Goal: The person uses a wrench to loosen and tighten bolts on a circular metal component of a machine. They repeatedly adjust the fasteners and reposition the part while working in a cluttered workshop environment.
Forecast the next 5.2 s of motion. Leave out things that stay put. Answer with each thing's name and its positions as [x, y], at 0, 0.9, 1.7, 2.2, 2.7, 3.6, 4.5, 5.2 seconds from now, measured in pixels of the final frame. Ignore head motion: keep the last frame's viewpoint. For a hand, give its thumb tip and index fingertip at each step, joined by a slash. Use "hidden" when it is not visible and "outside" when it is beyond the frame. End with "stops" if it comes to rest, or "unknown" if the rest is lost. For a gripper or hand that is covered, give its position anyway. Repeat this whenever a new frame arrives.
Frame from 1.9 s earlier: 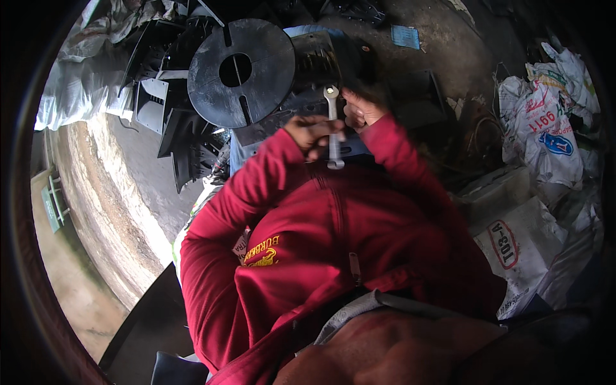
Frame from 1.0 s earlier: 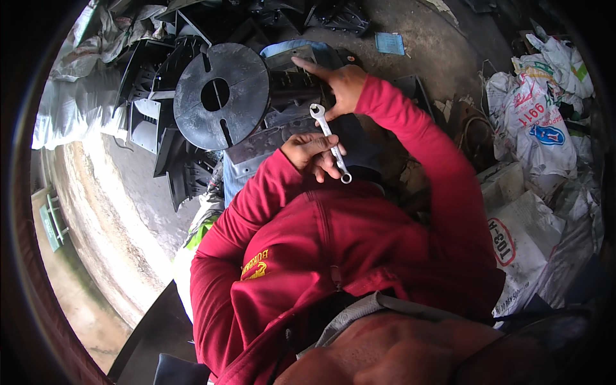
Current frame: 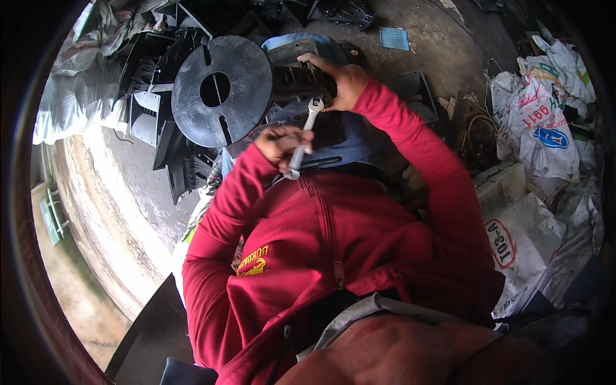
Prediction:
silver combination wrench: [304, 139] [310, 137] [315, 137] [324, 139] [343, 137] [284, 141] hidden hidden
dark metal socket wrench: [322, 162] [322, 162] [322, 162] [322, 162] [322, 162] [322, 162] [279, 170] [228, 136]
left hand: [307, 133]/[312, 145] [315, 132]/[318, 147] [321, 123]/[322, 142] [326, 131]/[328, 147] [343, 132]/[351, 147] [290, 132]/[290, 147] [283, 175]/[281, 159] [249, 133]/[249, 125]
right hand: [316, 108]/[302, 58] [314, 110]/[302, 57] [315, 107]/[305, 56] [316, 109]/[304, 55] [313, 108]/[304, 57] [320, 105]/[316, 50] [325, 114]/[293, 123] [292, 136]/[281, 130]

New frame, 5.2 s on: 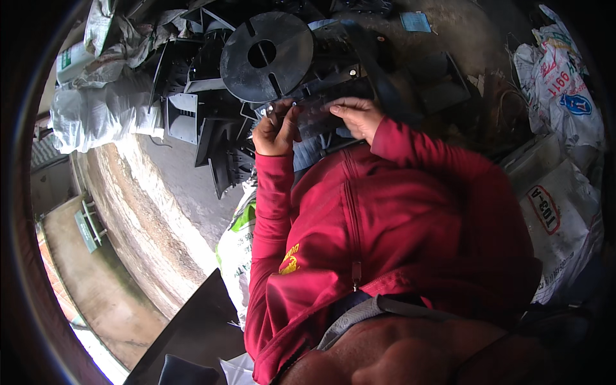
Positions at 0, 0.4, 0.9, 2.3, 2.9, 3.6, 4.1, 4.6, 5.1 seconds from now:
dark metal socket wrench: [273, 116] [283, 108] [296, 97] [288, 107] [268, 128] [283, 118] [292, 111] [297, 114] [275, 111]
left hand: [295, 110]/[293, 104] [295, 101]/[288, 96] [302, 102]/[292, 89] [285, 131]/[280, 106] [272, 141]/[262, 129] [284, 135]/[279, 111] [282, 134]/[287, 112] [278, 132]/[286, 112] [274, 132]/[268, 110]
right hand: [336, 111]/[325, 107] [320, 96]/[315, 85] [308, 94]/[305, 86] [302, 95]/[306, 90] [354, 91]/[352, 43] [350, 87]/[325, 38] [351, 90]/[332, 37] stops

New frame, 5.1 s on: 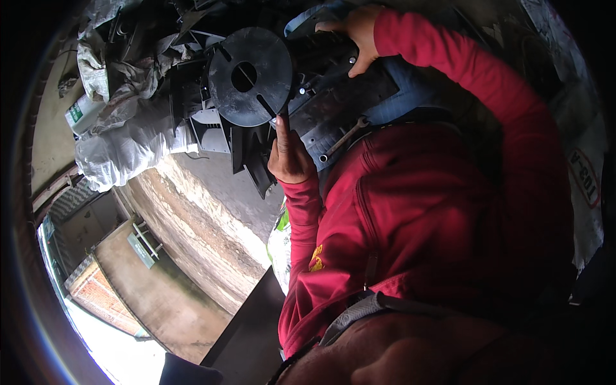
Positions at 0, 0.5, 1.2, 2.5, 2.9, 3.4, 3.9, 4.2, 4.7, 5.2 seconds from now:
black metal machine assembly with slotted disc: [295, 75] [293, 75] [294, 75] [294, 76] [293, 73] [294, 73] [300, 70] [300, 67] [307, 61] [306, 64]
dark metal socket wrench: [286, 116] [300, 101] [298, 101] [301, 109] [299, 106] [307, 102] [305, 105] [307, 104] [296, 110] [306, 104]
left hand: [292, 135]/[276, 118] [298, 133]/[283, 112] [295, 132]/[281, 110] [305, 131]/[292, 110] [297, 129]/[287, 109] [312, 127]/[300, 103] [305, 136]/[291, 113] [311, 129]/[296, 105] [304, 135]/[284, 114] [310, 125]/[296, 102]

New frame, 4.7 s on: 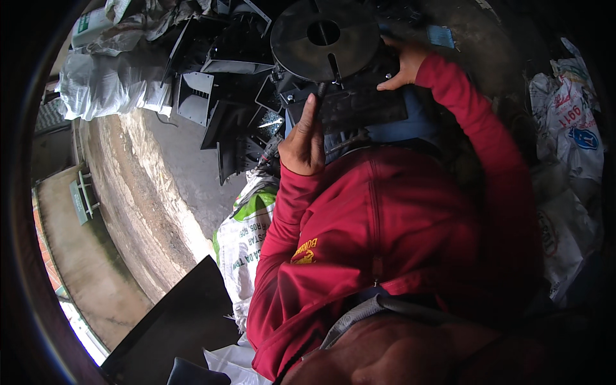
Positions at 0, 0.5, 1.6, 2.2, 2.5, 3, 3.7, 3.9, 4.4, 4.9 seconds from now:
dark metal socket wrench: [319, 99] [325, 99] [317, 98] [333, 108] [336, 119] [336, 106] [336, 84] [338, 83] [338, 83] [334, 90]
left hand: [314, 127]/[309, 97] [320, 120]/[317, 93] [318, 117]/[313, 98] [329, 127]/[323, 108] [334, 134]/[321, 126] [329, 156]/[325, 146] [333, 99]/[322, 93] [332, 94]/[320, 86] [335, 94]/[330, 78] [338, 96]/[332, 81]
right hand: [383, 88]/[374, 37] [381, 88]/[371, 39] [380, 88]/[374, 35] [378, 85]/[371, 34] [377, 85]/[371, 36] [377, 86]/[368, 34] [375, 91]/[377, 77] [345, 94]/[346, 84] [341, 91]/[344, 85] [345, 90]/[349, 84]

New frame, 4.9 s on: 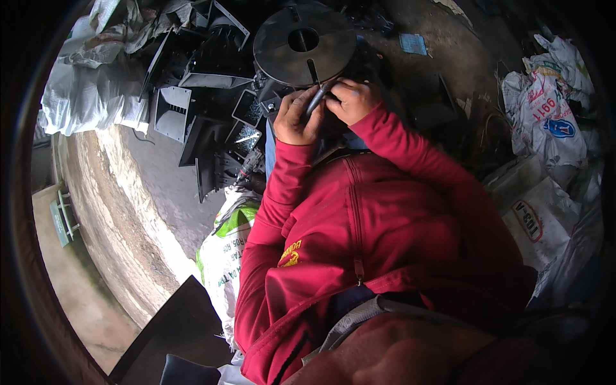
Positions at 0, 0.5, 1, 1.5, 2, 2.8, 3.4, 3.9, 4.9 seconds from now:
black metal machine assembly with slotted disc: [316, 65] [315, 66] [318, 67] [317, 66] [317, 72] [315, 71] [313, 69] [313, 72] [305, 82]
dark metal socket wrench: [316, 98] [299, 103] [309, 102] [314, 97] [314, 98] [309, 102] [307, 101] [289, 113] [314, 96]
left hand: [320, 104]/[314, 89] [305, 110]/[297, 96] [303, 128]/[297, 106] [303, 126]/[306, 102] [306, 124]/[305, 100] [302, 129]/[303, 104] [292, 128]/[299, 103] [287, 126]/[280, 103] [307, 98]/[304, 86]
right hand: [326, 99]/[330, 92] [327, 92]/[330, 86] [321, 96]/[325, 87] [323, 94]/[326, 86] [323, 94]/[328, 86] [323, 96]/[328, 89] [321, 96]/[324, 88] [356, 98]/[367, 60] [358, 97]/[345, 48]

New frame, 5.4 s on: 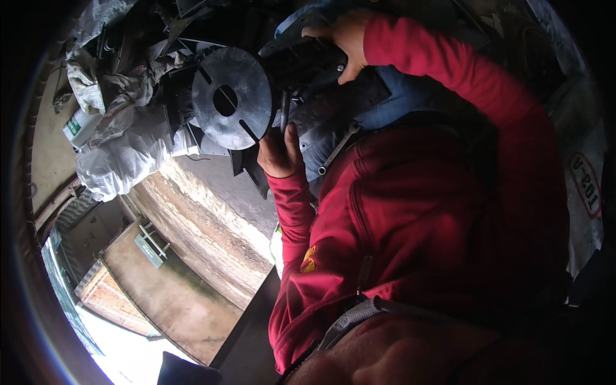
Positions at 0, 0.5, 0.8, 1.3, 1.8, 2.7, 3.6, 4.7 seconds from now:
dark metal socket wrench: [285, 112] [285, 111] [311, 142] [295, 130] [276, 117] [288, 102] [294, 98] [288, 103]
left hand: [289, 125]/[267, 112] [284, 138]/[272, 119] [313, 150]/[308, 143] [343, 145]/[343, 131] [288, 120]/[271, 110] [291, 106]/[280, 108] [294, 102]/[282, 106] [291, 113]/[279, 106]
right hand: [345, 73]/[304, 31] [346, 83]/[307, 31] [344, 80]/[307, 28] [346, 79]/[311, 27] [346, 80]/[308, 27] [344, 82]/[305, 31] [346, 82]/[304, 30] [300, 100]/[298, 92]

